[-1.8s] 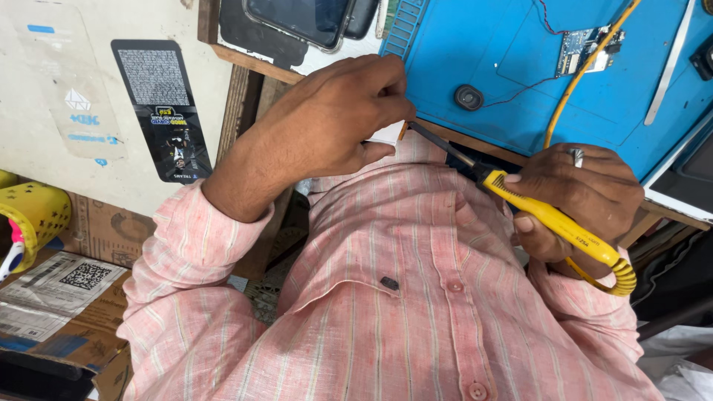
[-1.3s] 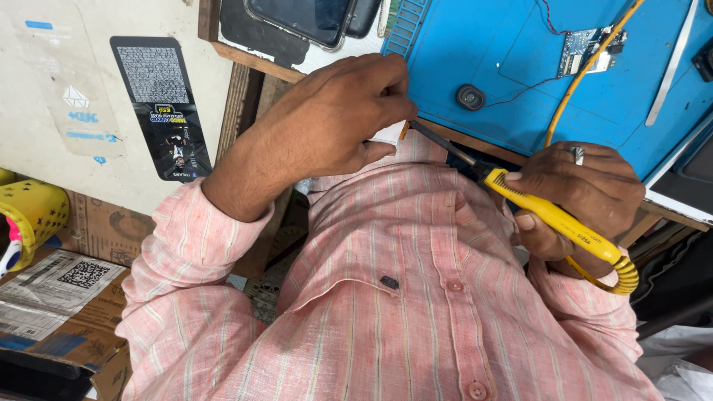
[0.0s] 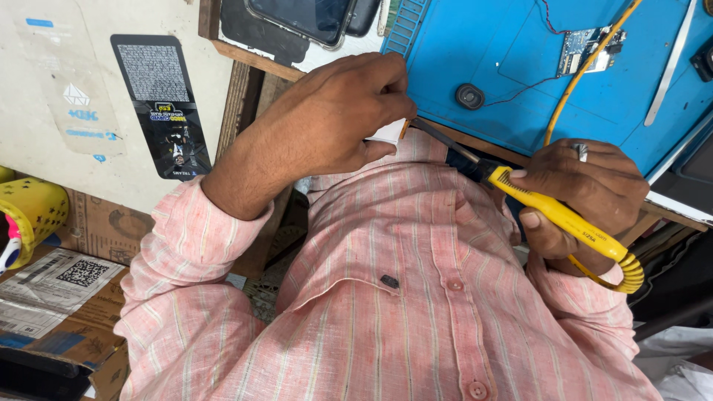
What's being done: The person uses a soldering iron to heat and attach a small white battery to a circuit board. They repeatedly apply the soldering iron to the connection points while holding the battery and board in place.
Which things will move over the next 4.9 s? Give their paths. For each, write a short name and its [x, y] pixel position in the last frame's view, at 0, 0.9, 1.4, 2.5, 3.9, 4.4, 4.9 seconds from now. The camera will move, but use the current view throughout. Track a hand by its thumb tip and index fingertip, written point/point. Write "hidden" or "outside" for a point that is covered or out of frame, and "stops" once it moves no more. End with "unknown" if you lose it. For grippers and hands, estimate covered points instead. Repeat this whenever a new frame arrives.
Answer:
yellow soldering iron: [531, 200] [525, 201] [527, 206] [521, 203] [534, 197] [530, 195] [515, 207]
right hand: [523, 211]/[521, 172] [514, 206]/[515, 176] [521, 218]/[517, 182] [513, 209]/[512, 179] [529, 212]/[525, 177] [526, 210]/[521, 176] [501, 214]/[502, 186]

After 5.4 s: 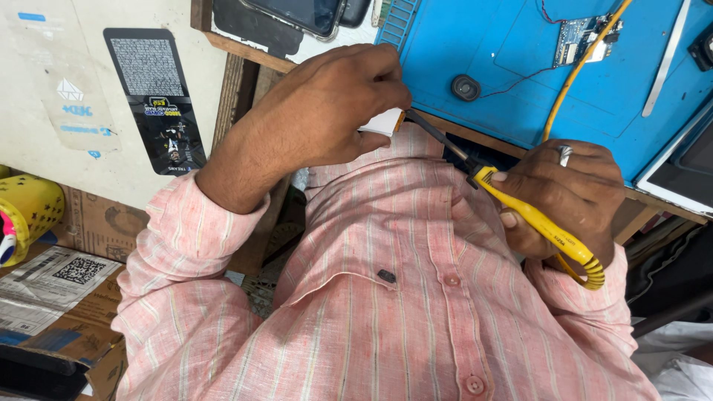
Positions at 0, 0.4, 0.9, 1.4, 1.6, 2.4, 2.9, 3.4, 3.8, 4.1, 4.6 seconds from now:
yellow soldering iron: [509, 200] [560, 204] outside outside outside outside outside outside outside outside hidden
small white battery-like module with orange connector: [381, 123] [379, 123] [480, 93] [626, 97] [631, 97] [641, 106] [642, 107] [626, 108] [621, 55] [566, 28] [503, 44]
left hand: [384, 146]/[406, 102] [384, 149]/[407, 101] [506, 122]/[524, 56] [633, 130]/[709, 45] [639, 133]/outside [660, 142]/outside [661, 140]/outside [636, 141]/outside [619, 63]/[635, 32] [605, 8]/[595, 7] [512, 81]/[550, 9]
right hand: [495, 201]/[494, 180] [554, 217]/[560, 178] [681, 169]/[702, 124] [641, 117]/outside [646, 118]/outside [665, 127]/outside [669, 125]/outside [650, 140]/outside outside outside outside

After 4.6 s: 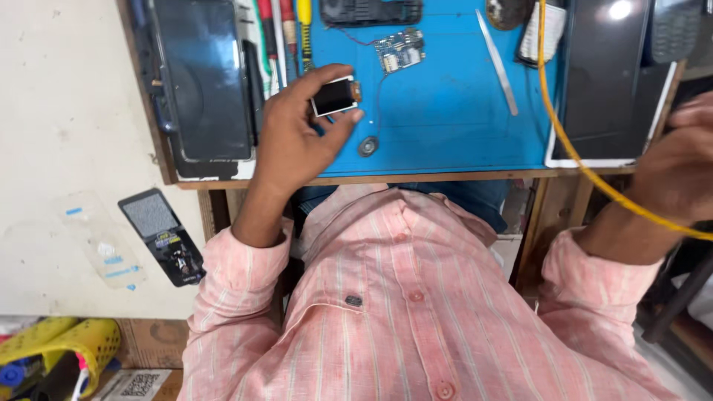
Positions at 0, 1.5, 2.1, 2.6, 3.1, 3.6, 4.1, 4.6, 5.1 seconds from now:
yellow soldering iron: hidden [529, 117] [519, 133] [495, 135] [486, 138] [486, 138] [484, 135] [488, 133] [500, 132]
small white battery-like module with orange connector: [335, 97] [401, 109] [338, 85] [375, 58] [383, 73] stops
small blue circuit board with wires: [400, 50] [418, 55] [420, 61] stops
left hand: [359, 116]/[350, 66] [380, 108]/[393, 54] [375, 94]/[358, 91] [391, 66]/[374, 50] [387, 76]/[383, 57] stops
right hand: outside [511, 121]/[544, 104] [504, 136]/[527, 114] [480, 133]/[496, 116] [470, 130]/[485, 120] [467, 133]/[484, 122] [467, 134]/[485, 120] [471, 130]/[488, 117] [485, 129]/[502, 114]

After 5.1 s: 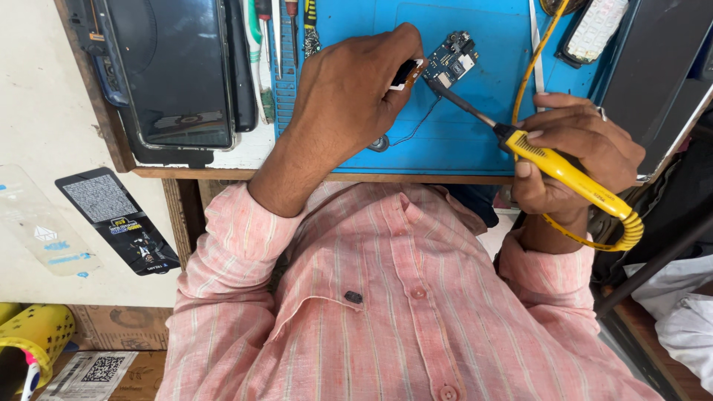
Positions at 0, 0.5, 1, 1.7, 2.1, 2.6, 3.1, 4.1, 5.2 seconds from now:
yellow soldering iron: [535, 154] [532, 148] [532, 151] [536, 158] [540, 161] [534, 152] [531, 147] [539, 153] [631, 163]
small white battery-like module with orange connector: [407, 74] [405, 75] [404, 74] [402, 73] [403, 76] [404, 76] [404, 75] [404, 73] [347, 84]
left hand: [410, 75]/[407, 57] [407, 79]/[408, 57] [407, 76]/[406, 57] [406, 75]/[402, 58] [404, 79]/[403, 57] [407, 79]/[406, 58] [408, 78]/[405, 58] [407, 75]/[404, 55] [357, 81]/[394, 53]
right hand: [520, 150]/[537, 133] [513, 146]/[530, 125] [512, 149]/[530, 129] [518, 153]/[536, 138] [524, 160]/[539, 142] [516, 148]/[533, 133] [512, 145]/[530, 125] [522, 152]/[539, 128] [618, 169]/[642, 140]

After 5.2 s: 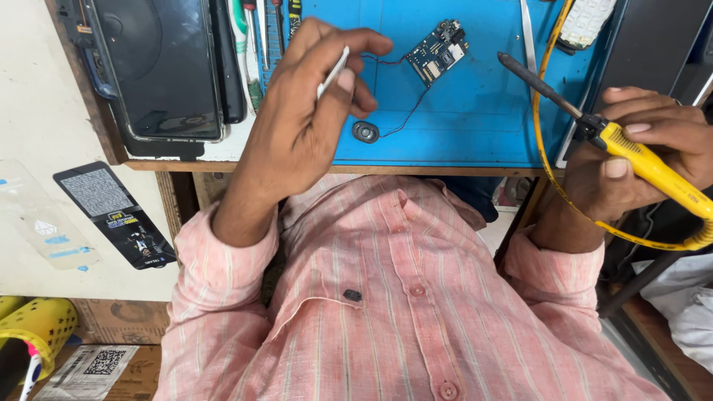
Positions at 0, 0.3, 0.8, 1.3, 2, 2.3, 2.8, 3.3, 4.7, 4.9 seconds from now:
yellow soldering iron: [629, 151] [643, 143] [632, 142] [669, 154] outside outside outside outside outside outside
small white battery-like module with orange connector: [333, 72] [335, 110] [339, 94] [358, 88] [502, 34] [498, 42] [532, 35] outside outside outside
left hand: [343, 70]/[381, 40] [357, 111]/[362, 50] [368, 94]/[369, 94] [341, 62]/[385, 78] [477, 42]/outside [491, 83]/[549, 5] [507, 78]/[554, 7] outside outside outside
right hand: [616, 158]/[641, 127] [622, 148]/[650, 120] [617, 143]/[638, 118] [656, 161]/[685, 133] outside [711, 162]/outside outside outside outside outside

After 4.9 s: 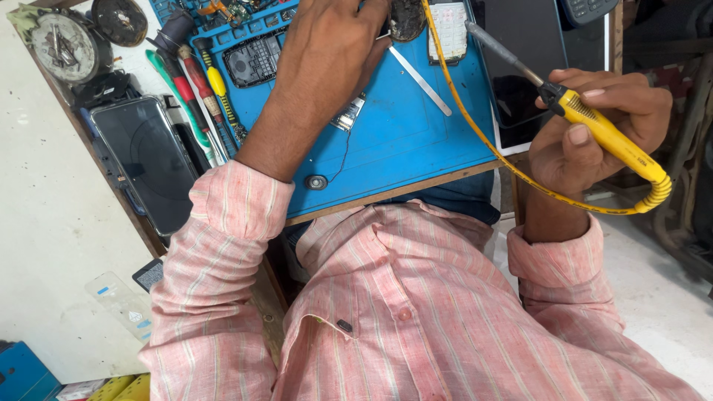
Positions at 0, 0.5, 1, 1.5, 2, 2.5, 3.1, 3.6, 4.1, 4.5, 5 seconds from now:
yellow soldering iron: [586, 117] [586, 116] [584, 116] [565, 115] [542, 123] [494, 133] [490, 133] [476, 136] [453, 148] [432, 153] [405, 154]
small white battery-like module with orange connector: [383, 27] [388, 27] [341, 101] [304, 130] [302, 153] [314, 146] stops
left hand: [385, 45]/[383, 1] [385, 39]/outside [314, 83]/[331, 90] [311, 149]/[286, 113] [319, 165]/[286, 143] [330, 159]/[298, 129] [334, 156]/[303, 136] [334, 156]/[303, 135] [334, 156]/[302, 133] stops
right hand: [583, 119]/[605, 84] [580, 121]/[604, 87] [580, 127]/[602, 91] [560, 125]/[566, 91] [534, 135]/[536, 99] [479, 149]/[502, 109] [482, 150]/[494, 112] [452, 151]/[473, 108] [438, 173]/[451, 130] [425, 174]/[436, 131] [389, 177]/[406, 136]

